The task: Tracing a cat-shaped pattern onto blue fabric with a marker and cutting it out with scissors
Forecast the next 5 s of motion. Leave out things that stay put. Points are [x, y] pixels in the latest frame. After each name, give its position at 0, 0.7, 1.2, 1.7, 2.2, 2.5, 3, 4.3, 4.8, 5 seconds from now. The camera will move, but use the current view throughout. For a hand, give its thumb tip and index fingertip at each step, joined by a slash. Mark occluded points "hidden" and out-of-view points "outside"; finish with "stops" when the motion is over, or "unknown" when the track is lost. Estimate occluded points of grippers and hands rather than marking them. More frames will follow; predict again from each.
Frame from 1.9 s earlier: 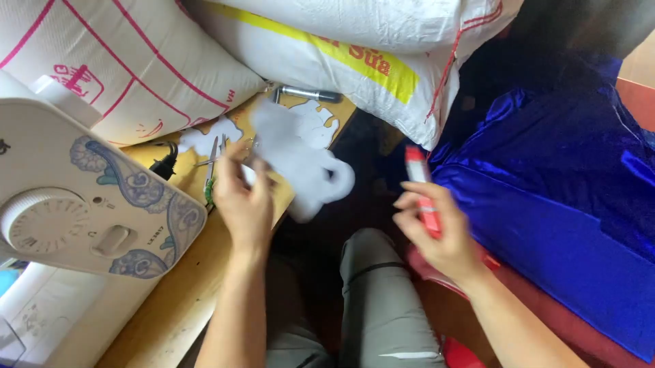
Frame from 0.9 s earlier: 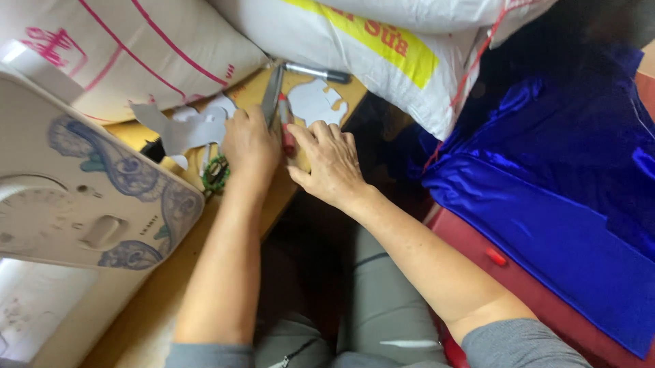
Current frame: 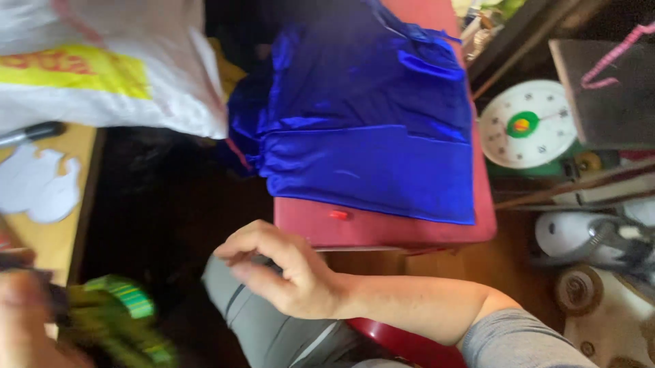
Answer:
large scissors with green-yellow handles: [72, 302] [443, 242] [404, 244] [407, 321] [376, 285] [372, 272] [370, 274] [367, 231] [367, 217] [367, 212]
left hand: [66, 281]/[83, 256] [431, 223]/[442, 206] [397, 227]/[411, 214] [358, 215]/[358, 198] [353, 204]/[353, 203] stops
right hand: [240, 265]/[224, 254] [490, 309]/[434, 284] [411, 284]/[392, 278] [423, 348]/[393, 365] [377, 300]/[371, 334] [374, 288]/[358, 310] [370, 294]/[362, 316] [368, 244]/[357, 269] [370, 223]/[355, 252] [365, 220]/[355, 247]

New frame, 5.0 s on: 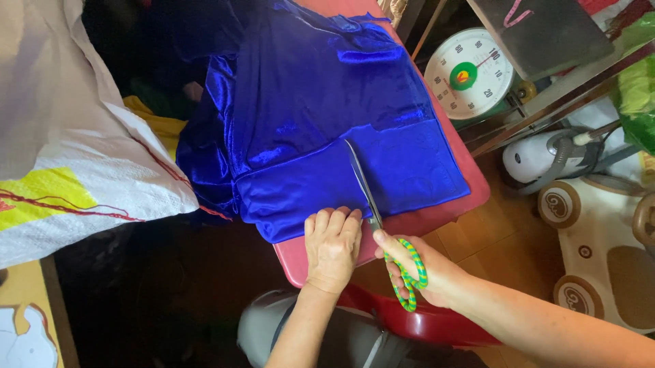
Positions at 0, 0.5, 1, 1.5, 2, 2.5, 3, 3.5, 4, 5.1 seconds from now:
large scissors with green-yellow handles: [376, 221] [371, 208] [370, 219] [371, 218] [370, 220] [440, 232] [527, 173] [546, 155] [543, 128] [490, 104]
large blue velvet fabric: [330, 121] [330, 121] [330, 121] [330, 121] [330, 121] [330, 121] [334, 111] [316, 111] stops
left hand: [359, 218]/[358, 213] [358, 218]/[357, 211] [358, 218]/[356, 214] [359, 220]/[357, 214] [359, 220]/[357, 214] [371, 222]/[360, 209] [344, 117]/[339, 107] [424, 143]/[418, 138] [439, 187]/[441, 185] [443, 191]/[447, 184]
right hand: [378, 231]/[377, 259] [371, 216]/[368, 244] [374, 232]/[371, 259] [376, 231]/[370, 259] [372, 233]/[371, 258] [468, 255]/[451, 260] [566, 184]/[530, 202] [581, 174]/[556, 171] [577, 136]/[556, 139] [525, 109]/[513, 111]

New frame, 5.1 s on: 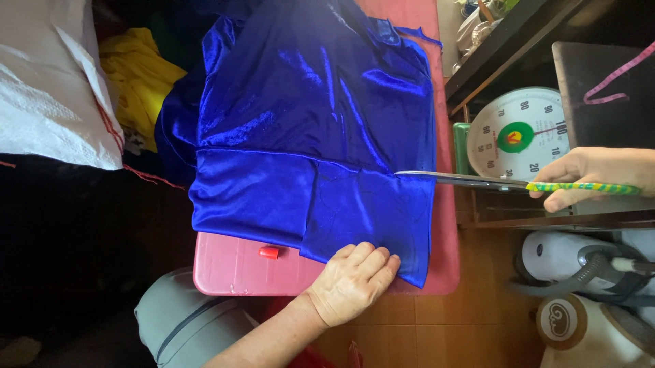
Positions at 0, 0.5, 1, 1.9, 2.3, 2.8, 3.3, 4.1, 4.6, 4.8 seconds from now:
large scissors with green-yellow handles: [509, 185] [496, 191] [479, 189] [436, 176] [421, 173] [421, 173] [462, 190] [417, 185] [419, 172] [444, 182]
left hand: [387, 264]/[396, 258] [384, 264]/[396, 260] [387, 266]/[397, 262] [390, 267]/[397, 265] [388, 267]/[394, 266] [388, 270]/[394, 268] [405, 296]/[385, 285] [387, 287]/[384, 289] [386, 286]/[384, 287] [381, 291]/[379, 290]
right hand: [545, 209]/[533, 204] [531, 218]/[524, 217] [512, 216]/[509, 213] [460, 202]/[480, 199] [442, 198]/[464, 196] [442, 200]/[473, 188] [479, 218]/[497, 221] [420, 234]/[472, 200] [437, 219]/[478, 185] [447, 233]/[491, 206]

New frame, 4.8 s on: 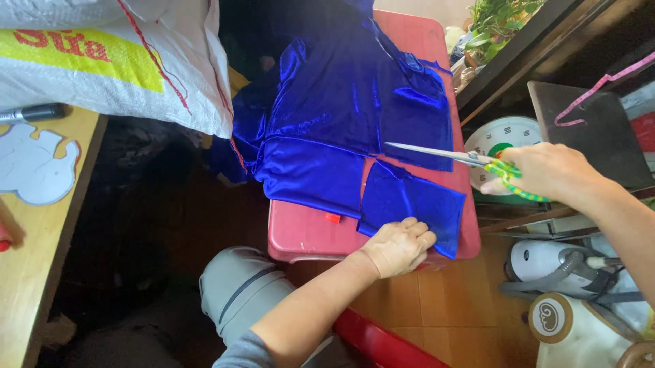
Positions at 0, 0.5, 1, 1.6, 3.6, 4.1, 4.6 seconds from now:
large scissors with green-yellow handles: [474, 158] [475, 213] [484, 226] [492, 242] hidden [411, 203] [431, 223]
small blue velvet piece: [411, 204] [415, 211] [417, 214] [413, 224] outside outside hidden
left hand: [425, 248]/[424, 246] [416, 254]/[419, 251] [409, 259]/[414, 256] [390, 271]/[377, 269] unknown
right hand: [480, 193]/[508, 176] [482, 235]/[517, 245] [490, 245]/[516, 259] [508, 260]/[497, 277] unknown

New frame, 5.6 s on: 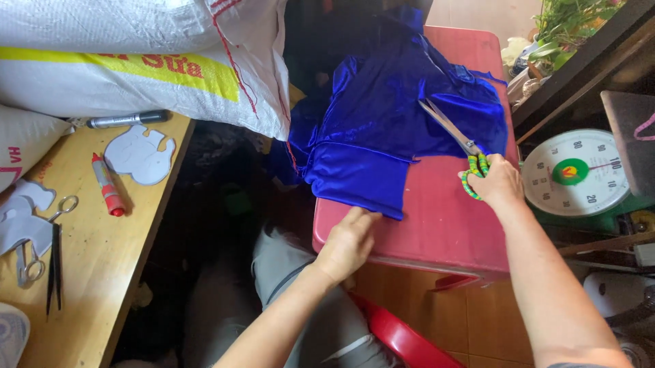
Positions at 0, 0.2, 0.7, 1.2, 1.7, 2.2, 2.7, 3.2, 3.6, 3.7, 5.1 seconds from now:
large scissors with green-yellow handles: [470, 147] [469, 146] [482, 159] stops
large blue velvet fabric: [397, 112] [397, 112] [389, 119] [408, 115] [408, 110] [407, 132] [410, 132] [412, 133] [411, 131] stops
left hand: [368, 233]/[380, 216] [332, 214]/[341, 199] [407, 221]/[413, 219] [333, 163]/[321, 161] [290, 155]/[289, 143] [347, 260]/[346, 262] [350, 257]/[355, 244] [339, 251]/[341, 238] [343, 235]/[337, 235] [346, 230]/[343, 227] [364, 212]/[359, 193]
right hand: [469, 175]/[487, 160] [460, 174]/[474, 156] [469, 124]/[470, 113] [543, 108]/[555, 88] [594, 74]/[604, 58] [587, 97]/[585, 72] [422, 175]/[415, 157] [396, 255]/[397, 247] [401, 234]/[399, 234] [405, 230]/[402, 228] [396, 226]/[387, 204]

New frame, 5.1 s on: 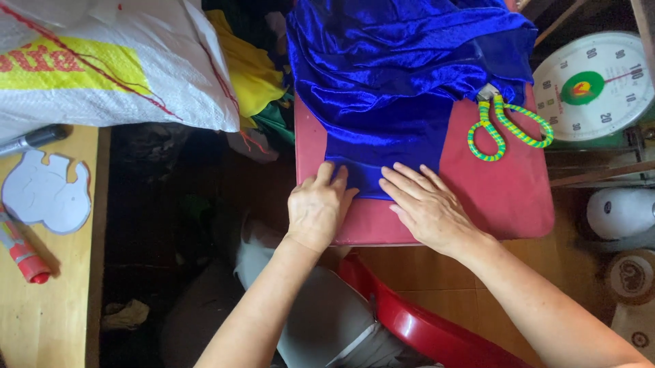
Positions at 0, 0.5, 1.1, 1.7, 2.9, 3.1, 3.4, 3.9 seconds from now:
white cat-shaped paper pattern: outside outside outside outside outside [62, 259] [325, 196] [340, 197]
left hand: [354, 193]/[344, 172] [314, 205]/[304, 186] [40, 259]/[27, 256] outside outside [102, 323]/outside [300, 217]/[266, 197] [320, 222]/[307, 200]
right hand: [393, 206]/[380, 181] [409, 195]/[403, 177] [413, 188]/[410, 175] [412, 183]/[411, 177] [419, 190]/[414, 185] [415, 234]/[409, 227] [397, 249]/[395, 235] [382, 236]/[374, 212]

